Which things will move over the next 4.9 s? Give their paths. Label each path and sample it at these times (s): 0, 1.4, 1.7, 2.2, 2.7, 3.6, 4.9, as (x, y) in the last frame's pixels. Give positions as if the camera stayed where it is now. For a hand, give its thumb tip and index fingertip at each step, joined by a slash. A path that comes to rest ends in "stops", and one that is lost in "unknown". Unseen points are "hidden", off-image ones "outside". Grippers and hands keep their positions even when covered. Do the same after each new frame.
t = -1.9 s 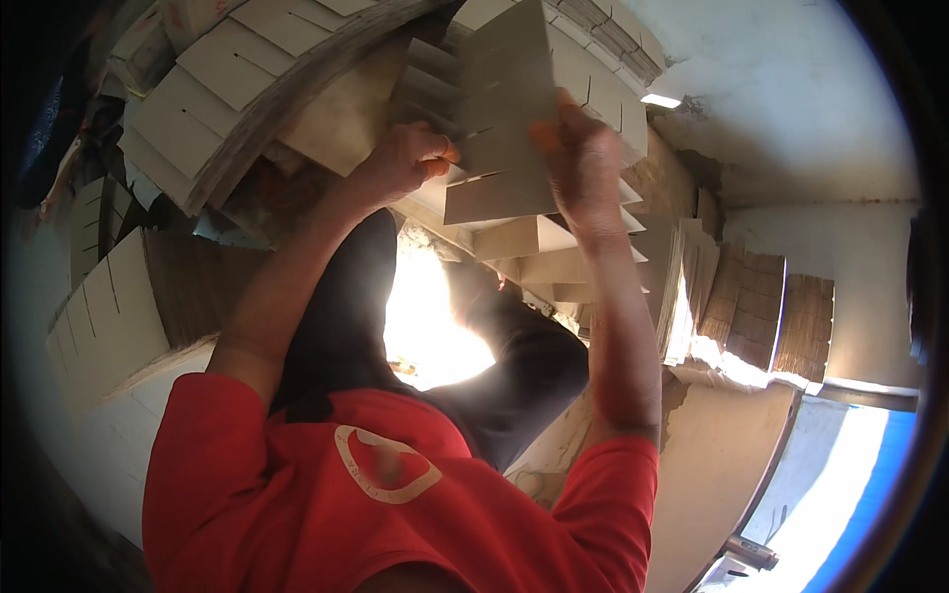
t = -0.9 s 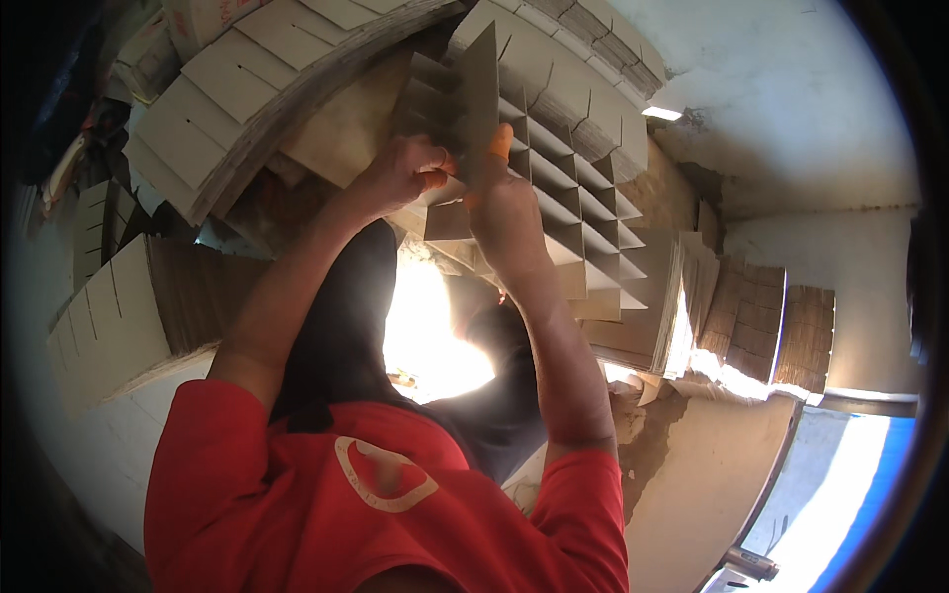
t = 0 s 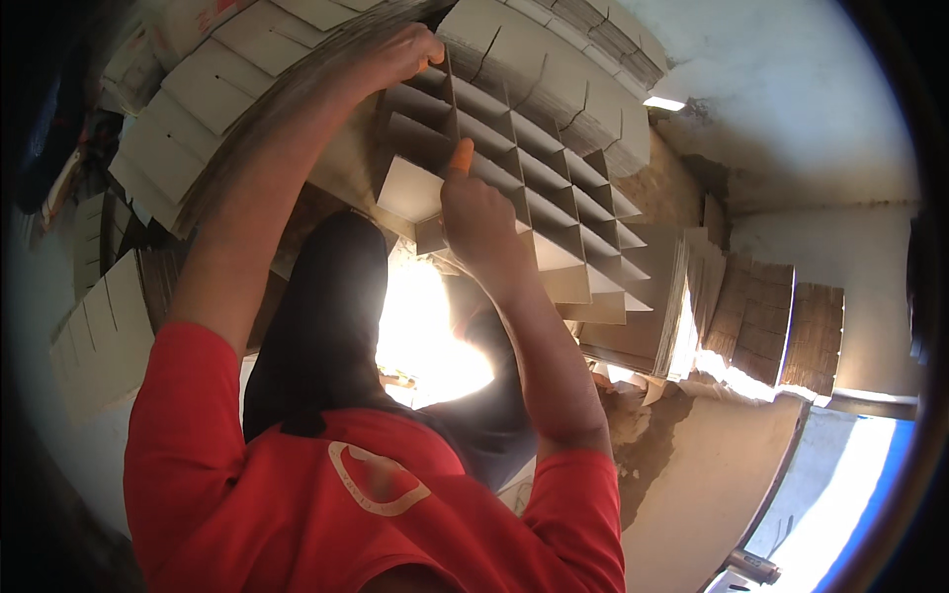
assembled cardboard divider grid: (519, 185) (252, 25) (240, 40) (282, 7) stops
short slotted cardboard sheet: hidden (644, 301) (635, 290) (667, 273) (740, 236) (678, 209) (670, 197)
long slotted cardboard strip: hidden hidden hidden hidden (556, 69) (552, 76) (548, 200)
left hand: (427, 63)/(432, 57) (329, 22)/(345, 5) (254, 75)/(261, 73) (337, 73)/(322, 60) (583, 120)/(593, 91) (583, 110)/(586, 109) (600, 166)/(613, 134)
right hand: (452, 209)/(472, 158) (679, 269)/(709, 254) (644, 313)/(676, 311) (678, 314)/(687, 314) (696, 262)/(696, 256) (646, 232)/(643, 232) (617, 232)/(608, 230)

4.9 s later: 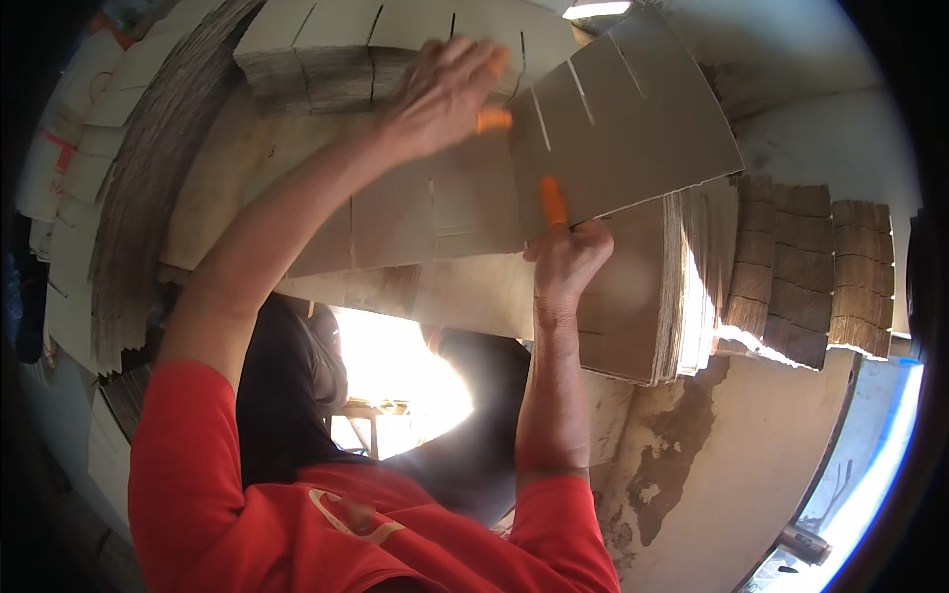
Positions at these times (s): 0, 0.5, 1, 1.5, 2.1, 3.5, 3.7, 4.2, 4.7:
short slotted cardboard sheet: (623, 126) (615, 125) (599, 111) (604, 130) (586, 125) (589, 131) (588, 134) (585, 128) (603, 125)
long slotted cardboard strip: (423, 200) (421, 198) (408, 209) (410, 231) (423, 205) (436, 199) (436, 199) (432, 195) (430, 224)
long slotted cardboard strip: (400, 27) (394, 42) (388, 81) (367, 171) hidden hidden hidden hidden hidden
long slotted cardboard strip: hidden hidden hidden hidden hidden (395, 27) (391, 39) (403, 36) (391, 82)
left hand: (499, 116)/(502, 65) (465, 80)/(471, 74) (459, 149)/(469, 137) (505, 168)/(503, 123) (467, 59)/(476, 55) (460, 70)/(458, 60) (463, 65)/(465, 59) (483, 37)/(506, 23) (496, 128)/(521, 104)
right hand: (553, 203)/(537, 205) (548, 198)/(536, 207) (542, 202)/(533, 192) (556, 197)/(552, 205) (544, 197)/(543, 206) (564, 211)/(574, 231) (563, 219)/(575, 235) (561, 201)/(576, 235) (567, 194)/(579, 227)

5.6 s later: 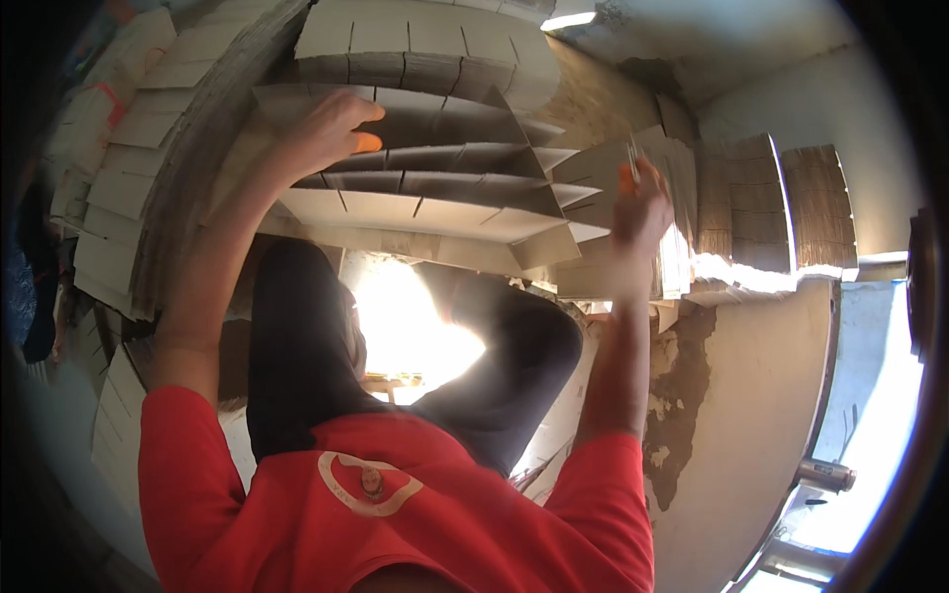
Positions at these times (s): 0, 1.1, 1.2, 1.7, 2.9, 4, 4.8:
long slotted cardboard strip: (423, 181) (429, 181) (426, 182) (423, 178) (411, 181) (400, 165) (400, 165)
long slotted cardboard strip: (415, 119) (378, 95) stops
short slotted cardboard sheet: (601, 208) (638, 144) (644, 141) (544, 139) (505, 140) (480, 170) (480, 170)
short slotted cardboard sheet: hidden hidden hidden hidden hidden (593, 217) (630, 204)
left hand: (366, 139)/(373, 114) (409, 170)/(417, 151) (415, 167)/(424, 146) (399, 200)/(405, 167) (397, 157)/(402, 130) (380, 148)/(381, 116) (344, 195)/(339, 167)
right hand: (623, 168)/(634, 158) (687, 198)/(713, 159) (680, 191)/(710, 151) (606, 174)/(629, 115) (558, 182)/(571, 122) (590, 195)/(605, 174) (661, 225)/(659, 231)

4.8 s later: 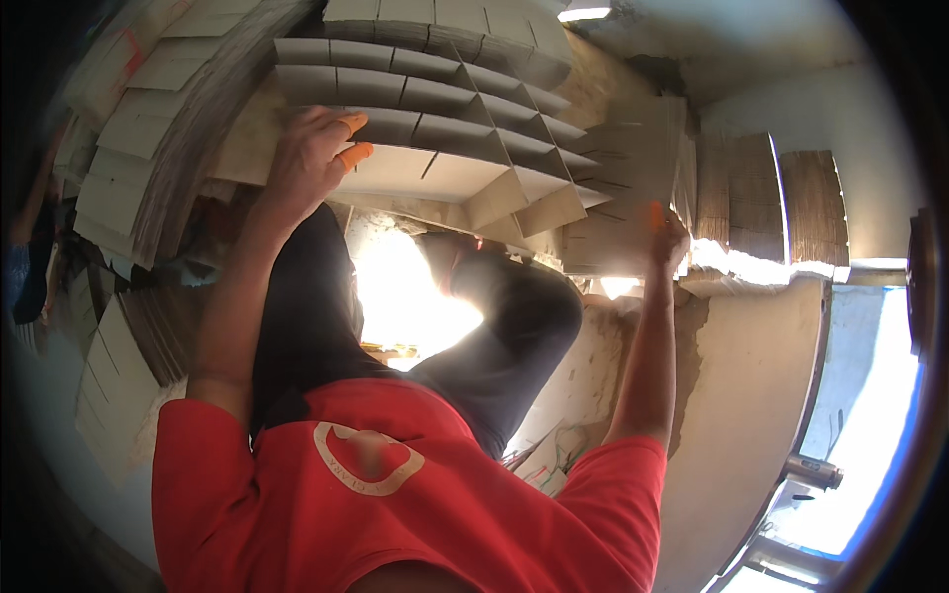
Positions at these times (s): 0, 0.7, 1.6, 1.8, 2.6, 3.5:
long slotted cardboard strip: (427, 172) (412, 177) (413, 168) (409, 169) (427, 168) (397, 167)
short slotted cardboard sheet: (630, 185) (486, 81) (413, 109) (413, 111) (423, 134) (423, 134)
short slotted cardboard sheet: hidden hidden (600, 199) (600, 199) (648, 169) (356, 57)
left hand: (364, 149)/(362, 121) (367, 160)/(368, 149) (368, 154)/(369, 143) (369, 151)/(371, 138) (325, 152)/(327, 114) (337, 147)/(342, 135)
right hand: (658, 206)/(656, 213) (533, 103)/(550, 67) (430, 176)/(426, 101) (427, 166)/(429, 107) (660, 216)/(670, 221) (445, 78)/(463, 26)

